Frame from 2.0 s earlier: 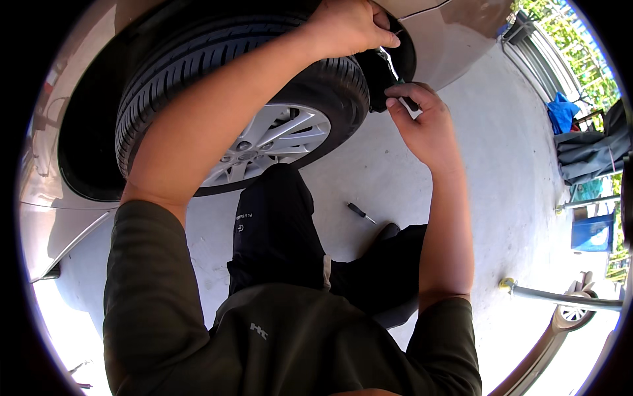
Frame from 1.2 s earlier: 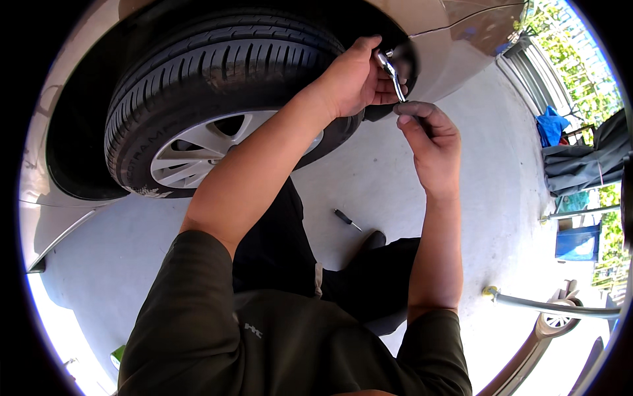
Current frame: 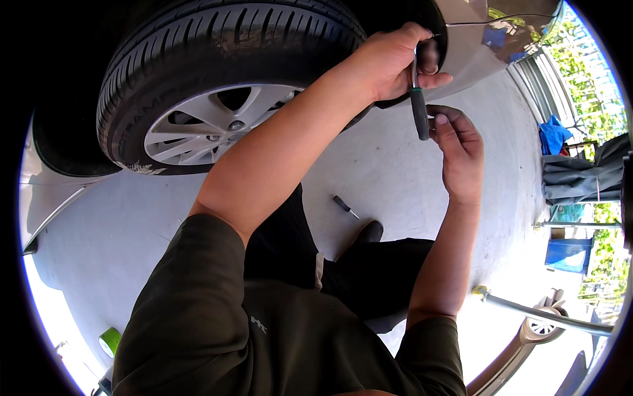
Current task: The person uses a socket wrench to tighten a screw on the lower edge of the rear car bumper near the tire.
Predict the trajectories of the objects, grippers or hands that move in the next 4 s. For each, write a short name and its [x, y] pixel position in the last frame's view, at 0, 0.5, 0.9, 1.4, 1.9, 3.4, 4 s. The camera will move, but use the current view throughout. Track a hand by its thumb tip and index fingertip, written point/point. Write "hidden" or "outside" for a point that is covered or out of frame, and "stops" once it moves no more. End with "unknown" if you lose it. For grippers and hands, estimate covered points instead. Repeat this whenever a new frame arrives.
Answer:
socket wrench with green and black handle: [416, 91] [412, 78] [417, 75] [405, 66] [416, 75] [426, 92] [425, 93]
left hand: [430, 34]/[432, 46] [414, 28]/[429, 51] [414, 27]/[437, 59] [420, 26]/[429, 51] [434, 43]/[431, 50] [435, 46]/[426, 41] [438, 46]/[431, 38]
right hand: [440, 118]/[430, 110] [437, 117]/[426, 112] [429, 122]/[420, 119] [425, 130]/[419, 126] [436, 130]/[437, 121] [426, 104]/[420, 101] [427, 104]/[424, 91]

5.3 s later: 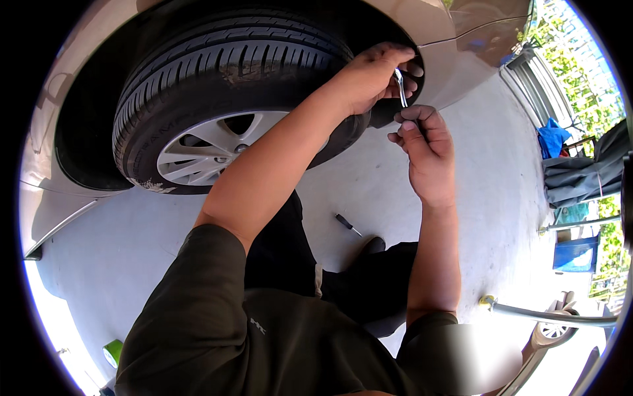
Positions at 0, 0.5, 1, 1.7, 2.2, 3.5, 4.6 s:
socket wrench with green and black handle: [404, 103] [372, 83] [360, 78] [386, 102] [396, 104] [389, 62] [391, 98]
left hand: [408, 50]/[414, 62] [402, 46]/[408, 67] [404, 44]/[406, 63] [406, 47]/[404, 62] [411, 50]/[413, 66] [409, 59]/[403, 66] [405, 51]/[401, 59]
right hand: [410, 124]/[404, 116] [464, 127]/[447, 122] [445, 139]/[438, 134] [441, 150]/[438, 147] [433, 149]/[430, 146] [425, 157]/[424, 151] [420, 159]/[419, 154]

